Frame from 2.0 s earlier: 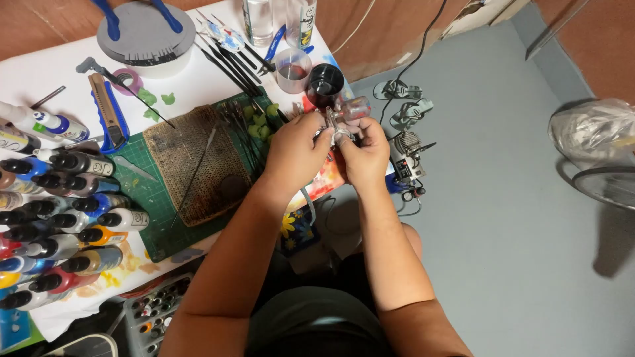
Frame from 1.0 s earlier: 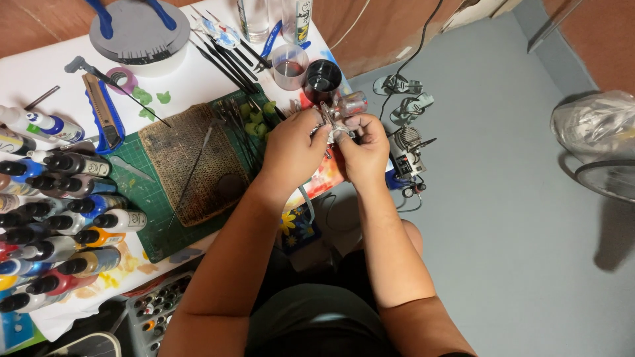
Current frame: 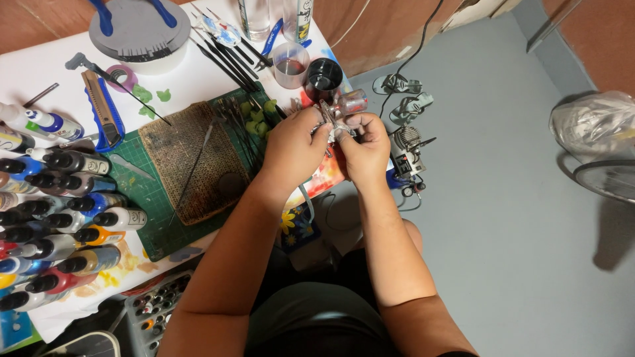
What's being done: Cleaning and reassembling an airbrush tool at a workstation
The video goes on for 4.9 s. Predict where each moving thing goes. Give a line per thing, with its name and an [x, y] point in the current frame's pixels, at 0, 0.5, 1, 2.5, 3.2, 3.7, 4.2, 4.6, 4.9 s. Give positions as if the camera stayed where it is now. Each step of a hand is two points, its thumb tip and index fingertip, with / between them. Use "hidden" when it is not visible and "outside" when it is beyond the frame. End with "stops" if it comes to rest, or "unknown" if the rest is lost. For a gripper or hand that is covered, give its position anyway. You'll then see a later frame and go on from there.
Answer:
silver airbrush with translucent cup: [328, 113] [332, 114] [334, 106] [318, 105] [318, 109] [317, 101] [331, 106] [336, 110] [337, 108]
crumpled gray-stained tissue: [339, 129] [339, 130] [336, 124] [325, 124] stops
left hand: [329, 126]/[320, 127] [329, 126]/[321, 125] [330, 122]/[320, 124] [314, 125]/[305, 127] [318, 122]/[306, 126] [319, 116]/[306, 121] [324, 115]/[315, 120] [330, 119]/[318, 120] [325, 122]/[314, 124]
right hand: [339, 131]/[352, 121] [339, 131]/[352, 121] [335, 130]/[346, 117] [364, 142]/[360, 131] [332, 138]/[335, 133] [333, 137]/[335, 133] [336, 147]/[339, 133] stops

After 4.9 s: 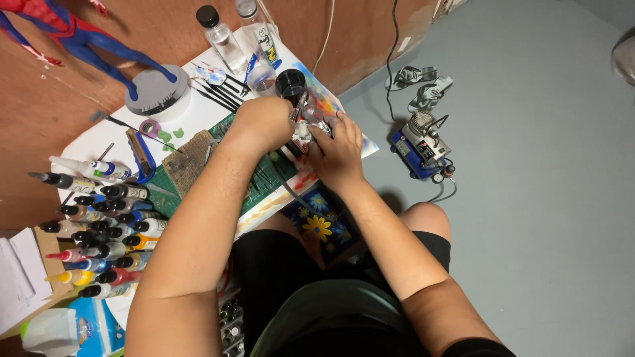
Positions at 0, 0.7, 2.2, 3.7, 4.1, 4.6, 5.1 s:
silver airbrush with translucent cup: [299, 107] [297, 105] [267, 130] [297, 144] [306, 144] [286, 160] [289, 165]
left hand: [290, 121]/[285, 126] [291, 119]/[283, 123] [286, 131]/[290, 133] [296, 152]/[297, 142] [315, 155]/[323, 141] [291, 167]/[293, 174] [293, 172]/[295, 162]
right hand: [312, 142]/[312, 129] [313, 142]/[312, 128] [307, 141]/[310, 126] [315, 160]/[312, 150] [295, 165]/[293, 153] [219, 92]/[210, 86] [212, 85]/[207, 76]

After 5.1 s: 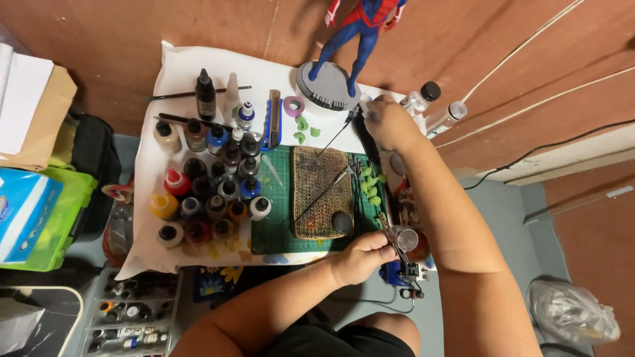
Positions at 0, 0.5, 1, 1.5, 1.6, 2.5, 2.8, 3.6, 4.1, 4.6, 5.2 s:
silver airbrush with translucent cup: [396, 241] [386, 242] [429, 295] [419, 303] [419, 309] [441, 297] [446, 301] [448, 321] [446, 320] [423, 314] [418, 319]
white tissue with blue stains: [366, 104] [469, 236] [456, 344] [463, 349] [465, 350] [466, 327] [469, 333] [446, 350] [444, 349] outside [423, 354]
left hand: [396, 249]/[404, 243] [398, 269]/[405, 261] [445, 324]/[441, 328] [432, 325]/[425, 317] [434, 332]/[434, 324] [446, 308]/[453, 309] [448, 317]/[461, 314] [457, 341]/[458, 342] [453, 337]/[451, 341] [438, 343]/[432, 334] [429, 341]/[428, 337]
right hand: [368, 120]/[366, 108] [472, 239]/[483, 226] [472, 335]/[478, 335] [478, 335]/[480, 334] [479, 335]/[482, 335] [500, 323]/[486, 319] [455, 321]/[459, 321] [447, 339]/[441, 341] [454, 340]/[439, 336] [435, 340]/[431, 340] [430, 337]/[422, 342]

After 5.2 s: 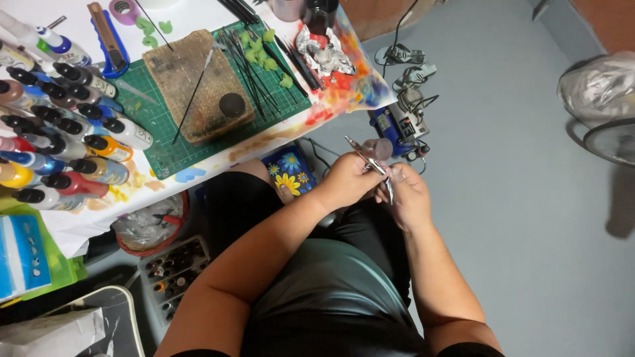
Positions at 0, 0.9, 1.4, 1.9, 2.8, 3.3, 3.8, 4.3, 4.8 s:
silver airbrush with translucent cup: [369, 159] [390, 136] [443, 98] [423, 63] [400, 105] [408, 136] [390, 141] [382, 149] [388, 162]
white tissue with blue stains: [389, 188] [411, 177] [416, 163] [421, 152] [448, 151] [453, 166] [437, 163] [434, 169] [428, 178]
left hand: [387, 173]/[387, 170] [402, 152]/[406, 156] [448, 106]/[450, 111] [423, 79]/[443, 78] [400, 103]/[405, 124] [408, 138]/[417, 150] [429, 168]/[433, 142] [422, 161]/[417, 158] [415, 166]/[413, 163]
right hand: [392, 170]/[387, 179] [411, 157]/[404, 165] [389, 154]/[392, 168] [428, 142]/[420, 144] [439, 142]/[440, 143] [443, 158]/[446, 162] [430, 158]/[429, 160] [420, 164]/[419, 160] [419, 168]/[421, 167]

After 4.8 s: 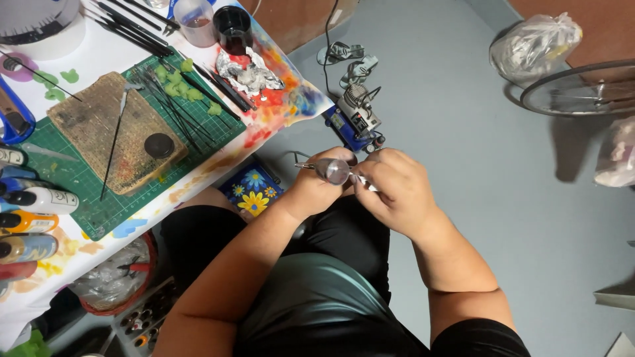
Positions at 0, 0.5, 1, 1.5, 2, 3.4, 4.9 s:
silver airbrush with translucent cup: [331, 172] [339, 173] [332, 188] [344, 178] [349, 176] [357, 164] [342, 148]
white tissue with blue stains: [365, 182] [365, 181] [364, 190] [373, 186] [370, 180] [380, 178] [360, 164]
left hand: [357, 170]/[354, 167] [359, 173]/[355, 176] [361, 182]/[361, 185] [364, 179]/[368, 181] [359, 176]/[362, 186] [356, 174]/[363, 176] [336, 156]/[347, 141]
right hand: [355, 175]/[357, 173] [355, 175]/[366, 177] [353, 179]/[356, 185] [358, 179]/[362, 186] [363, 177]/[360, 178] [369, 174]/[366, 174] [347, 154]/[347, 148]

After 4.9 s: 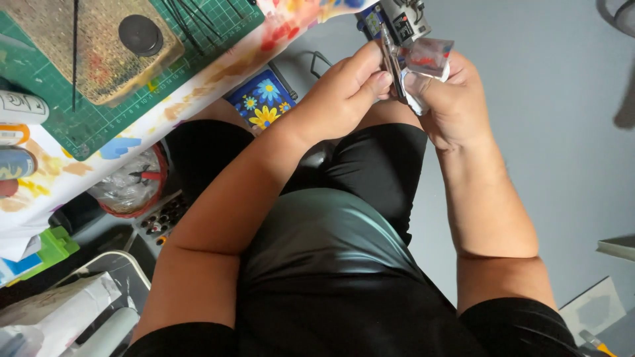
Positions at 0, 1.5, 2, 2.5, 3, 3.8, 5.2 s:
silver airbrush with translucent cup: [396, 67] [366, 46] [366, 50] [372, 62] [357, 58] [357, 47] [357, 42]
white tissue with blue stains: [419, 94] [395, 67] [396, 68] [406, 74] [390, 85] [387, 72] [401, 55]
left hand: [385, 78]/[405, 56] [362, 56]/[373, 55] [362, 63]/[374, 57] [366, 78]/[377, 65] [358, 72]/[369, 59] [360, 66]/[366, 52] [360, 62]/[373, 42]
right hand: [403, 78]/[403, 69] [376, 56]/[372, 49] [380, 63]/[374, 43] [390, 76]/[384, 59] [373, 76]/[375, 76] [383, 60]/[376, 66] [377, 48]/[386, 60]

